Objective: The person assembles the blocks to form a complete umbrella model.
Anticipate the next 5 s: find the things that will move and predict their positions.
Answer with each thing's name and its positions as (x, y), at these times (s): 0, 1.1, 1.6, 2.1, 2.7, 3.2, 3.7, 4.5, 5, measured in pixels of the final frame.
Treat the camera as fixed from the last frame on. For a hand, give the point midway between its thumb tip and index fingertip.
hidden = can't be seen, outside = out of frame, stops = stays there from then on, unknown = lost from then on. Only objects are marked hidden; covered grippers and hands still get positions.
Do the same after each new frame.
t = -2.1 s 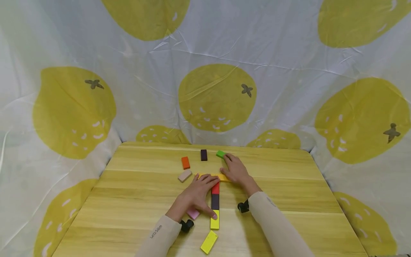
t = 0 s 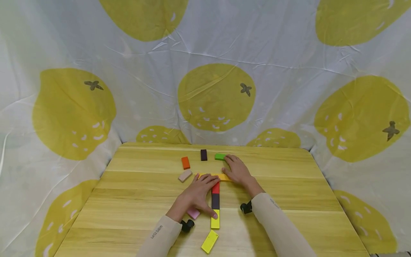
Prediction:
right hand: (219, 163) (223, 163) (229, 169) stops

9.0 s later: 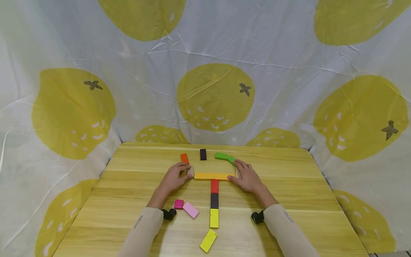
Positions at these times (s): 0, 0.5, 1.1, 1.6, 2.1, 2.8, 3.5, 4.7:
left hand: (187, 171) (187, 172) (187, 172) (187, 172) (187, 172) (188, 172) (185, 169) (180, 159)

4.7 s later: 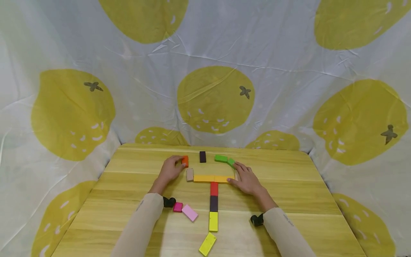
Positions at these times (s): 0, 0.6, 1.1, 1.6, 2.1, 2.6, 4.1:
red-orange block: (185, 161) (190, 161) (193, 161) (195, 162) stops
left hand: (180, 161) (184, 160) (187, 161) (189, 161) stops

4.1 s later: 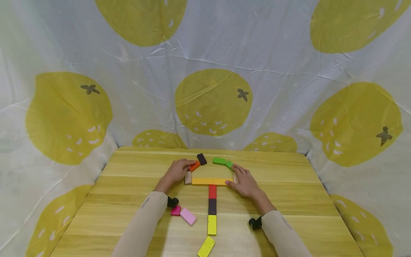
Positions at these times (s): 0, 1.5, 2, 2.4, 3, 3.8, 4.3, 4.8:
left hand: (189, 165) (198, 163) stops

